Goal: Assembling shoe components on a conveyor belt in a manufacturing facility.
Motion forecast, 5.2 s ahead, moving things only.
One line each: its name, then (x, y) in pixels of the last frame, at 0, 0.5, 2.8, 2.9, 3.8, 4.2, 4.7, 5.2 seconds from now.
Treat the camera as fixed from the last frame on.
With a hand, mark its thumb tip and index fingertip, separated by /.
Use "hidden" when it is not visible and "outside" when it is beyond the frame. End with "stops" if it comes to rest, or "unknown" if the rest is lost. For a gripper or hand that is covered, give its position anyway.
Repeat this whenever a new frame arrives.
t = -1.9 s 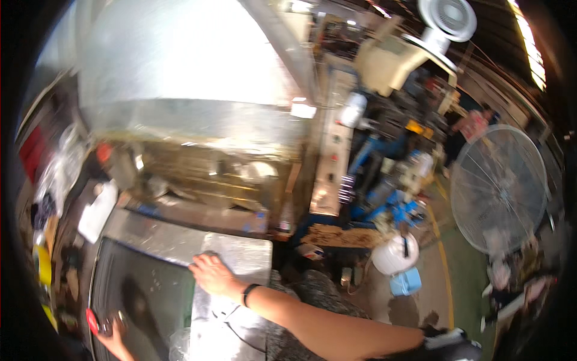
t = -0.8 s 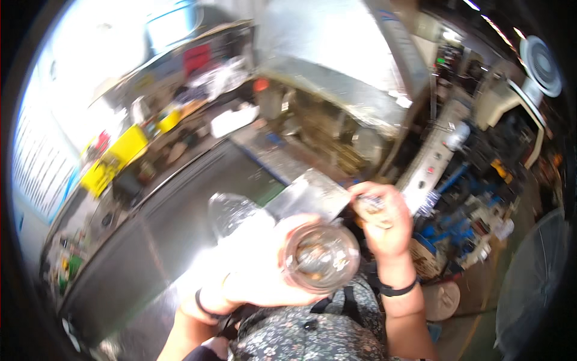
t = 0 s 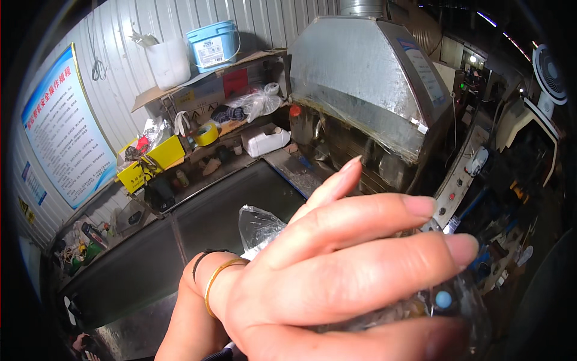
clear glass jar: (424, 302) (428, 340) (321, 250) (320, 251) (327, 223) stops
red jar lid: hidden hidden hidden hidden (362, 232) (352, 234) (346, 231) (346, 231)
clear plastic bag: (260, 227) (260, 227) (260, 227) (260, 227) (260, 227) (260, 227) (278, 249) (283, 250)
left hand: (425, 312)/(371, 289) (412, 333)/(348, 316) (335, 274)/(316, 238) (332, 275)/(313, 241) (338, 234)/(318, 219) (332, 244)/(307, 218) (287, 295)/(292, 285) (288, 283)/(288, 281)
right hand: (388, 248)/(373, 248) (375, 250)/(364, 252) (380, 252)/(368, 253) (381, 255)/(368, 255) (370, 218)/(362, 219) (357, 219)/(356, 222) (283, 263)/(279, 263) (289, 268)/(285, 261)

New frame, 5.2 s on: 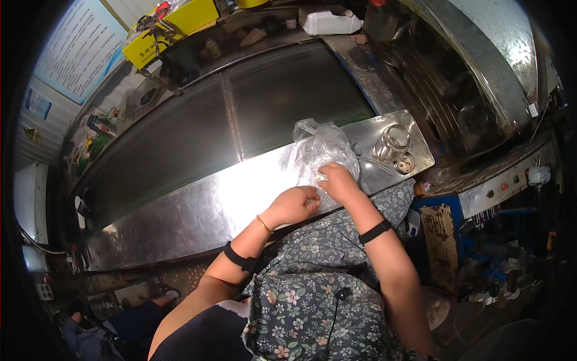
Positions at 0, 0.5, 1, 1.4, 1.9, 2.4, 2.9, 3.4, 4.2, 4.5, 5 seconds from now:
clear glass jar: (392, 143) (392, 143) (392, 143) (392, 143) (392, 143) (392, 143) (392, 143) (392, 143) (516, 289) hidden hidden
clear plastic bag: (323, 158) (322, 167) (323, 174) (322, 175) (319, 178) (337, 218) (369, 214) (449, 181) hidden hidden hidden
small white pills: (323, 177) (320, 178) (342, 171) (374, 239) hidden hidden hidden hidden hidden hidden hidden
left hand: (318, 204)/(318, 200) (303, 177)/(310, 177) (320, 192)/(311, 176) (314, 197)/(300, 173) (311, 224)/(311, 207) (332, 218)/(340, 210) (329, 213)/(337, 189) (388, 162)/(369, 120) unknown
right hand: (323, 182)/(321, 171) (319, 181)/(322, 177) (346, 166)/(343, 165) (432, 224)/(360, 218) (331, 222)/(335, 187) (347, 236)/(343, 215) (380, 230)/(375, 220) (425, 198)/(429, 192) (383, 229)/(386, 224) (385, 226)/(386, 225) (380, 222)/(382, 218)

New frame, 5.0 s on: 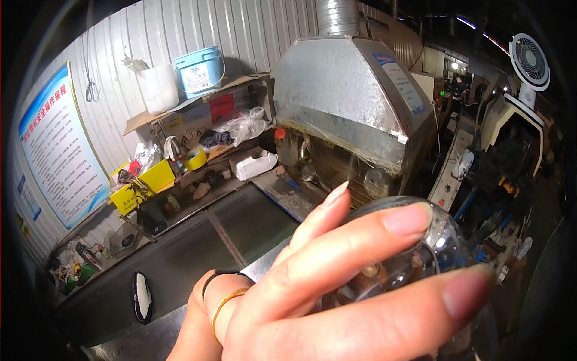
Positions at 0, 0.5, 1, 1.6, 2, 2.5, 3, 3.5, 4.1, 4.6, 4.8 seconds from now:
clear glass jar: (410, 275) (441, 274) (438, 290) (444, 281) (360, 343) (255, 285) (243, 266) (258, 284) (221, 270) (188, 211) (183, 203)
red jar lid: (335, 246) (335, 246) (335, 246) (335, 246) (335, 246) (335, 246) (327, 237) (256, 274) (222, 265) (185, 206) (181, 199)
left hand: outside/(364, 347) outside/(438, 327) (454, 359)/(460, 312) (444, 351)/(455, 310) outside/(397, 237) (277, 311)/(237, 265) (267, 292)/(238, 258) (280, 309)/(273, 274) (244, 289)/(225, 266) (200, 210)/(183, 212) (193, 200)/(177, 207)
right hand: (353, 301)/(353, 298) (357, 301)/(359, 299) (354, 299)/(353, 295) (351, 299)/(352, 297) (357, 299)/(357, 298) (346, 252)/(345, 244) (330, 247)/(323, 232) (272, 298)/(257, 273) (238, 288)/(225, 269) (240, 285)/(239, 266) (239, 284)/(240, 269)

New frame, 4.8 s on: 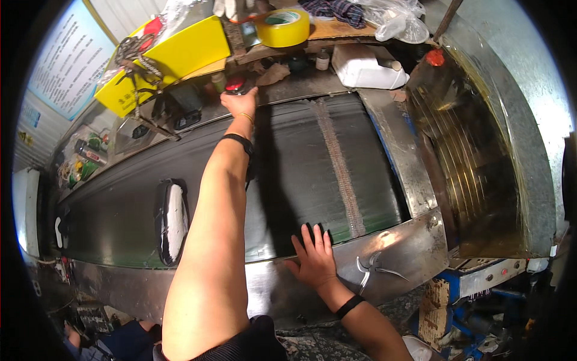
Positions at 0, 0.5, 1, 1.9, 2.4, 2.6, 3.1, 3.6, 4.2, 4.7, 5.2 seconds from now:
black shoe with white insole: (172, 221) (172, 221) (223, 235) (377, 360) (374, 345) (372, 354) (377, 348) (372, 335) (368, 334) (367, 346) (355, 336)
left hand: (256, 88)/(225, 91) (205, 198)/(180, 168) (225, 271)/(218, 249) (407, 318)/(409, 321) (388, 343)/(401, 319) (389, 343)/(398, 321) (397, 334)/(404, 313) (386, 319)/(384, 304) (372, 316)/(376, 296) (401, 327)/(405, 306) (386, 312)/(391, 298)
right hand: (287, 262)/(297, 236) (292, 257)/(301, 235) (318, 259)/(331, 228) (396, 356)/(411, 349) (380, 347)/(386, 337) (406, 347)/(394, 339) (392, 340)/(403, 334) (383, 343)/(389, 330) (376, 345)/(388, 328) (409, 324)/(403, 310) (394, 311)/(391, 297)

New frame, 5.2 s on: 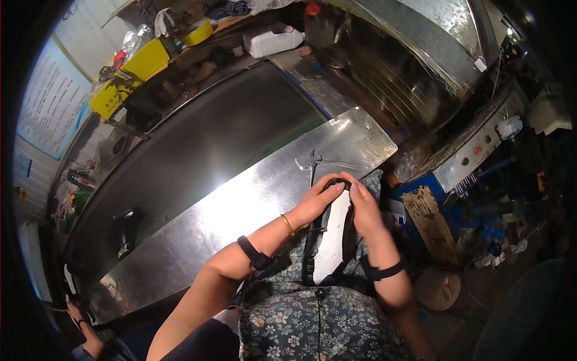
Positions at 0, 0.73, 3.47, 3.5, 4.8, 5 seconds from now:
black shoe with white insole: (331, 232) (367, 251) (359, 248) (358, 248) (372, 240) (371, 248)
left hand: (343, 188)/(345, 179) (310, 204)/(313, 197) (370, 222)/(379, 190) (368, 223)/(380, 190) (381, 219)/(376, 197) (379, 223)/(383, 207)
right hand: (352, 187)/(343, 177) (428, 242)/(440, 228) (382, 203)/(381, 193) (380, 205)/(380, 193) (386, 225)/(384, 220) (384, 252)/(386, 238)

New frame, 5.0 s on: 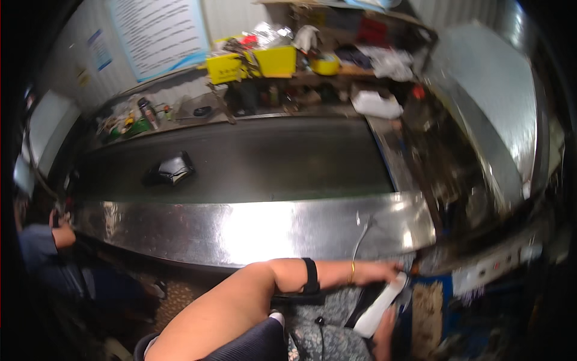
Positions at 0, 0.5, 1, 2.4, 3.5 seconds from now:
black shoe with white insole: (379, 305) (369, 284) (380, 278) (368, 282) (373, 339)
left hand: (398, 284)/(405, 273) (369, 283)/(377, 259) (363, 272)/(361, 265) (368, 266)/(364, 253) (352, 298)/(362, 287)
right hand: (386, 313)/(392, 302) (376, 286)/(389, 280) (381, 283)/(397, 279) (407, 260)/(403, 248) outside/(395, 358)

